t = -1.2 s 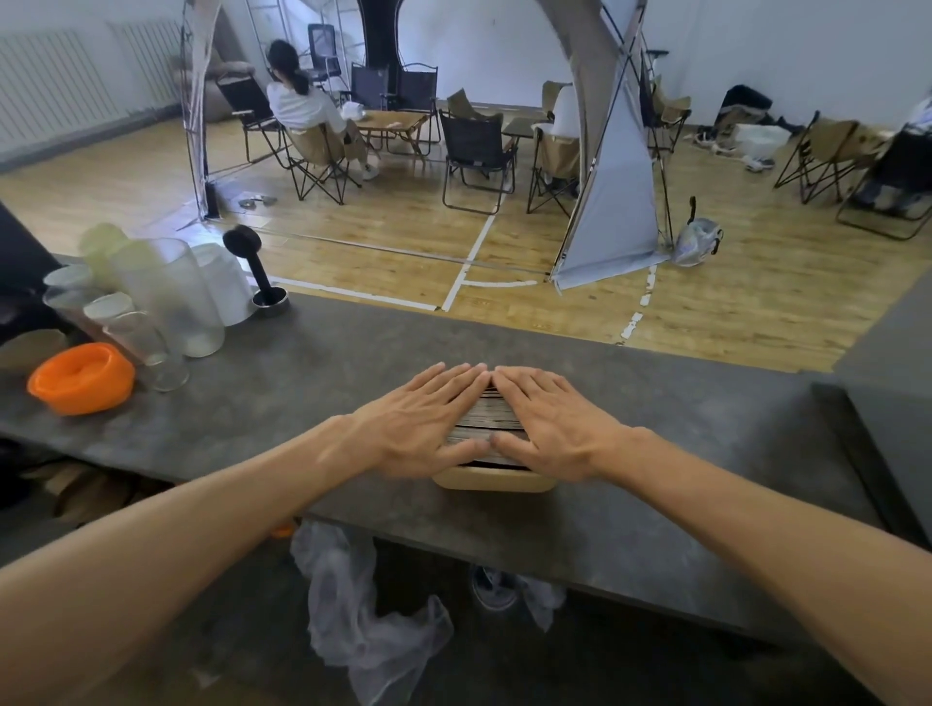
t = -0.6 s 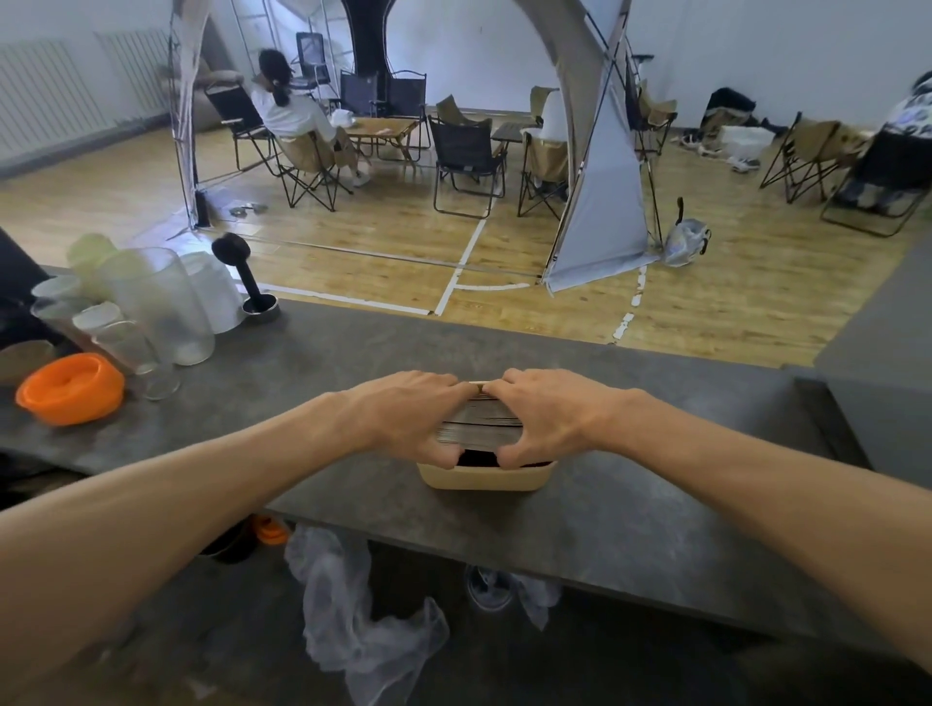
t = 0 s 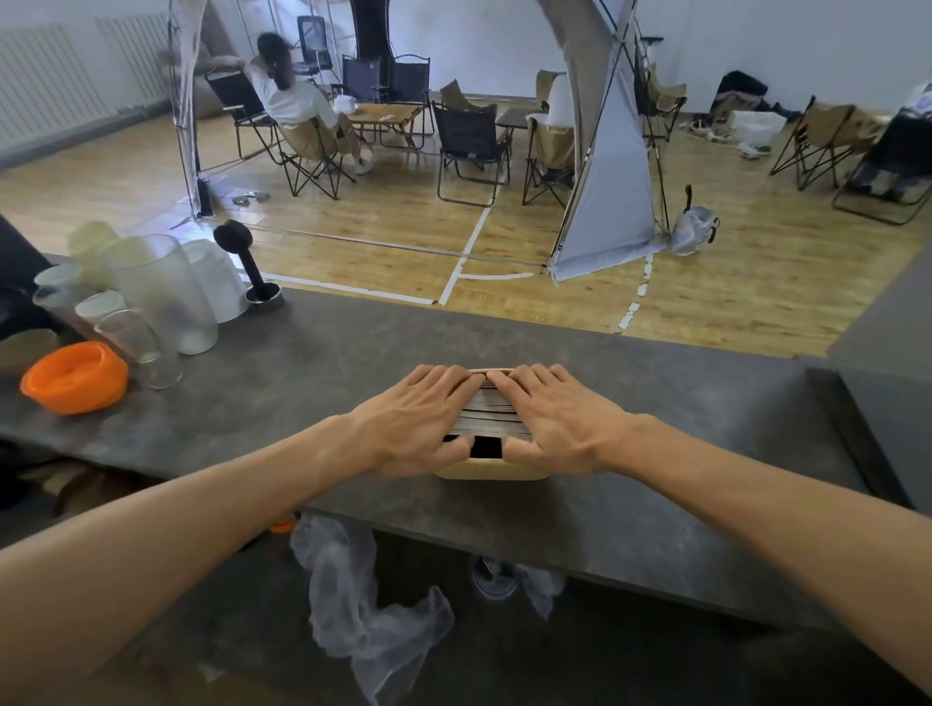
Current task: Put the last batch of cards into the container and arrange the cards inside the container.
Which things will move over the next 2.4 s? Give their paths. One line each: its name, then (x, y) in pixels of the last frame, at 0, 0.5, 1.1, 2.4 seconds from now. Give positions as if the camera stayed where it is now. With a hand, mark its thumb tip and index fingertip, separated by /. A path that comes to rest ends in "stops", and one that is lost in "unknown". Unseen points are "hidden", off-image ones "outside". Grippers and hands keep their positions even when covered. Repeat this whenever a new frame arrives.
tan rectangular container: (491, 444) (489, 440) (489, 440) (760, 408)
stack of cards: (485, 412) (487, 413) (487, 410) (763, 382)
left hand: (479, 430)/(485, 369) (495, 465)/(482, 366) (475, 482)/(473, 359) (745, 431)/(737, 352)
right hand: (495, 437)/(490, 369) (483, 433)/(494, 360) (482, 465)/(499, 357) (768, 439)/(772, 357)

